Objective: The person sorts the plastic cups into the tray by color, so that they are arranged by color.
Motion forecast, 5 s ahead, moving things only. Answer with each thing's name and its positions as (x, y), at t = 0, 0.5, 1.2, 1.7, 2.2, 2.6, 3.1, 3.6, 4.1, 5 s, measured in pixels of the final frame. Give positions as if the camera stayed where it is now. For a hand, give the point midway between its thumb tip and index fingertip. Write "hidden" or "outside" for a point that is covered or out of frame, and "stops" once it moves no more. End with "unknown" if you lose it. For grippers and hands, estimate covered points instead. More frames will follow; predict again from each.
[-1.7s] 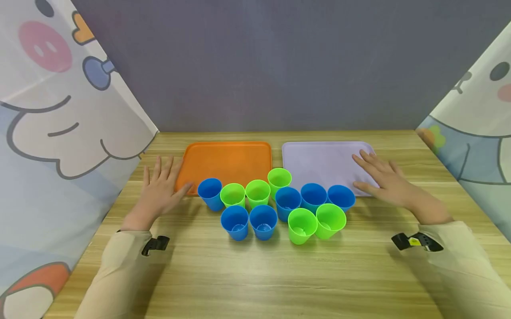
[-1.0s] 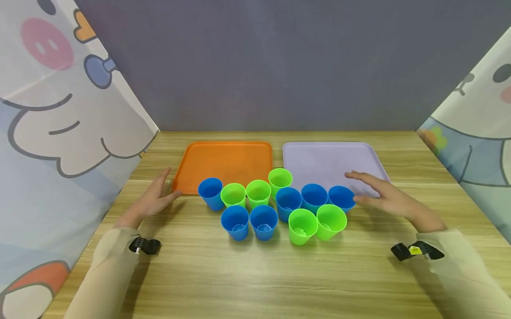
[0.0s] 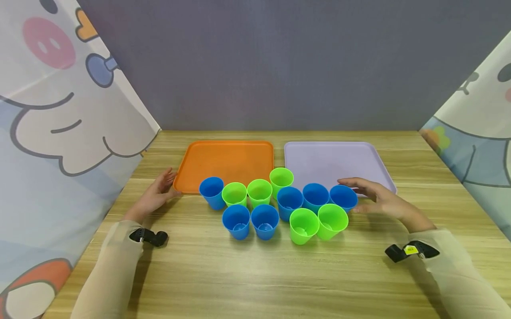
blue plastic cup: (343, 198) (342, 198) (345, 194) (342, 181) (332, 167) (320, 155) (303, 146) (285, 142) (275, 140) (266, 143)
right hand: (351, 197) (349, 198) (352, 195) (351, 179) (340, 163) (328, 150) (307, 140) (288, 136) (277, 133) (268, 138)

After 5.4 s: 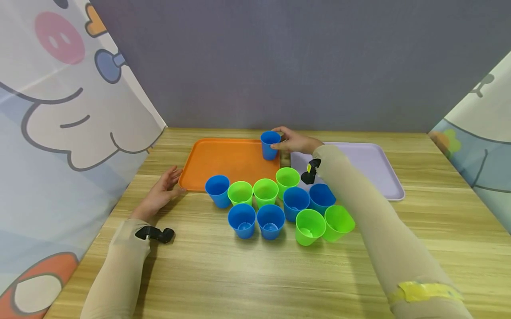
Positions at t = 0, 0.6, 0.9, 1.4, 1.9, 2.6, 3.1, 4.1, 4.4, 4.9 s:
right hand: (272, 139) (271, 137) (277, 132) (290, 133) (303, 145) (319, 180) (325, 196) (325, 198) (326, 197) (329, 186)

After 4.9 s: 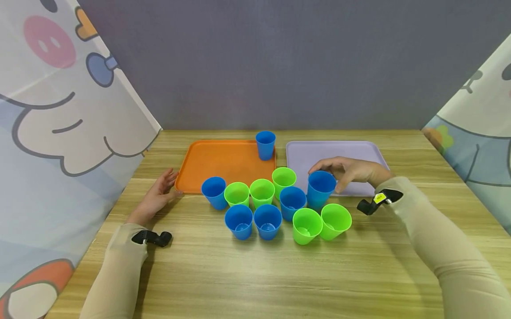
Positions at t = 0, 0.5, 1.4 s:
blue plastic cup: (320, 189) (320, 175) (294, 151)
right hand: (325, 185) (324, 171) (297, 143)

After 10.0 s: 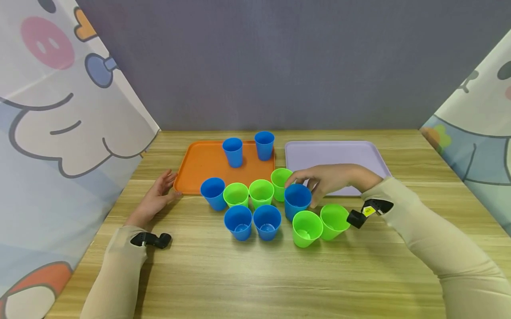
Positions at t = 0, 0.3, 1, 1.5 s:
blue plastic cup: (297, 201) (302, 197) (298, 179) (281, 169)
right hand: (299, 201) (303, 197) (301, 177) (281, 166)

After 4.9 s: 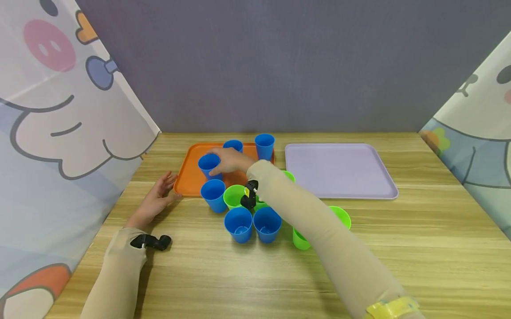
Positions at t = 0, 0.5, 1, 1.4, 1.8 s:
right hand: (203, 163) (204, 163) (206, 160) (212, 160) (228, 167)

